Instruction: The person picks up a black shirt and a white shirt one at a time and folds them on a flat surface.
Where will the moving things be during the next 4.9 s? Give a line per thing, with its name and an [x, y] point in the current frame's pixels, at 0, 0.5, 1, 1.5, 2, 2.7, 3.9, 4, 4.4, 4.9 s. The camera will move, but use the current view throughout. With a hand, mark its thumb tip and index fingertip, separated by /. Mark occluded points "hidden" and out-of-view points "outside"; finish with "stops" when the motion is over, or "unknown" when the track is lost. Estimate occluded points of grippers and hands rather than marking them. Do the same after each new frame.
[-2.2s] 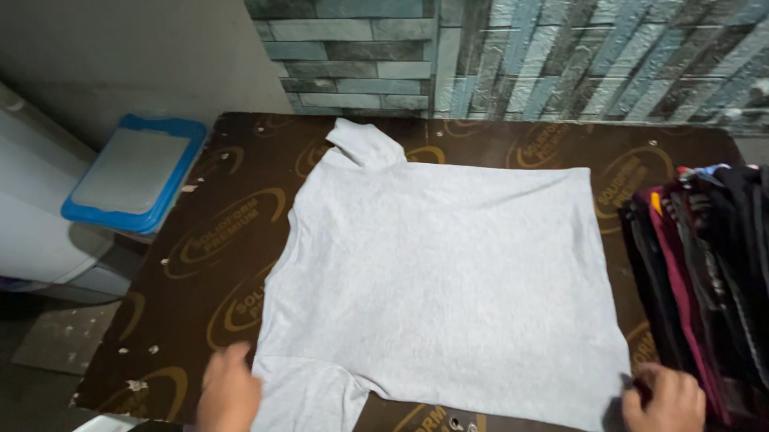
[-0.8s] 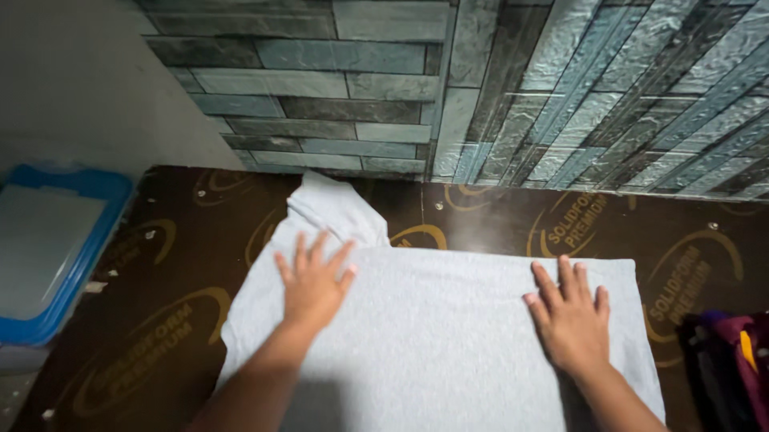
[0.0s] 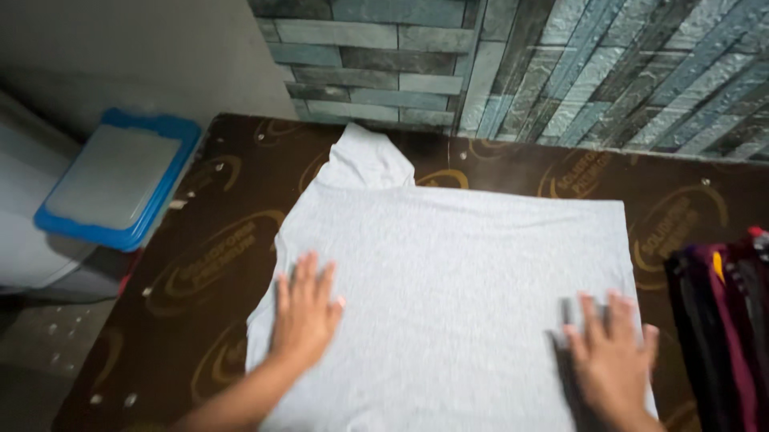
light grey printed T-shirt: [447, 312] [447, 312] [441, 310] [457, 282] [448, 281] [456, 317] [449, 310] [449, 309] [461, 297] [467, 293]
left hand: [335, 298]/[321, 261] [323, 418]/[306, 375] outside/[272, 424] [267, 283]/[275, 288] [267, 311]/[259, 315] [308, 383]/[301, 355] [317, 259]/[308, 243] [331, 264]/[322, 244] [333, 198]/[318, 185] [345, 169]/[343, 171]
right hand: [565, 334]/[583, 298] [592, 421]/[607, 388] outside [650, 340]/[642, 337] [643, 343]/[651, 365] [552, 368]/[564, 343] [399, 278]/[406, 259] [431, 269]/[439, 249] [614, 260]/[636, 240] [620, 253]/[625, 243]

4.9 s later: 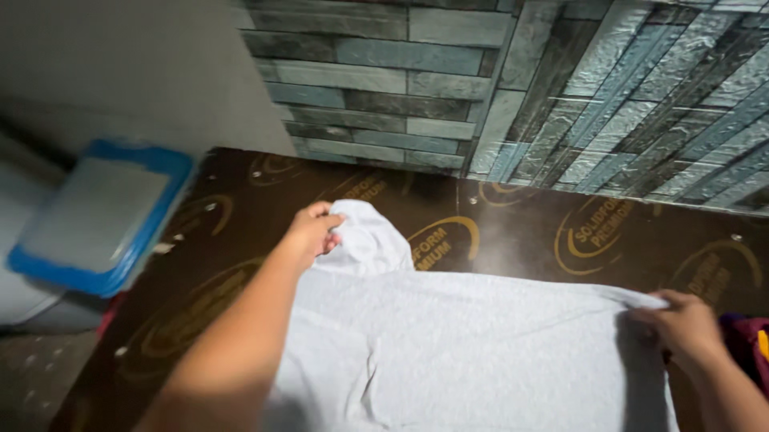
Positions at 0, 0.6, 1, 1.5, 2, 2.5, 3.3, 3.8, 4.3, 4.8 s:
light grey printed T-shirt: [475, 360] [463, 409] [457, 394] [459, 406] [464, 408] [447, 420] [452, 386] outside [473, 418] [468, 424]
left hand: [342, 219]/[340, 219] outside [259, 345]/[253, 352] [275, 293]/[266, 299] [324, 384]/[309, 361] [298, 414]/[296, 401] [387, 406]/[389, 361] [480, 408]/[470, 368] [402, 400]/[392, 351] [410, 391]/[415, 353]
right hand: [640, 315]/[645, 303] [663, 392]/[665, 390] [672, 393]/[681, 396] [664, 359]/[675, 372] [413, 378]/[415, 351] outside/[384, 424] [647, 416]/[653, 412] [730, 413]/[709, 376] outside/[466, 400] [567, 358]/[571, 343]

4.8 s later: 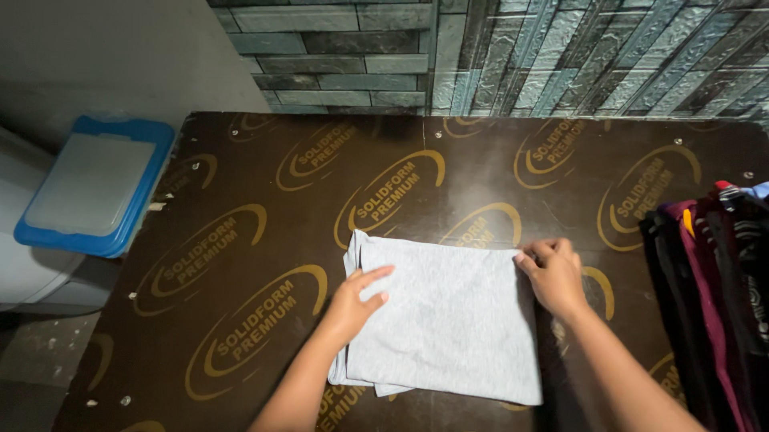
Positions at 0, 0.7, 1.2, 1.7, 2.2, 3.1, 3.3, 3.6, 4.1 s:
light grey printed T-shirt: [439, 318] [434, 311] [432, 316] [430, 311] [430, 311] [478, 279] [472, 280] [470, 276] [493, 284]
left hand: [384, 294]/[387, 263] [375, 309]/[366, 257] [342, 347]/[357, 288] [413, 288]/[410, 254] [406, 321]/[406, 294] [425, 301]/[415, 273] [448, 331]/[446, 293] [415, 297]/[394, 275] [428, 259]/[445, 266]
right hand: [523, 256]/[526, 244] [423, 364]/[424, 321] [428, 381]/[427, 367] [463, 292]/[474, 252] [494, 300]/[515, 302] [457, 357]/[459, 325] [476, 335]/[486, 296] [510, 312]/[542, 298] [566, 296]/[547, 289]

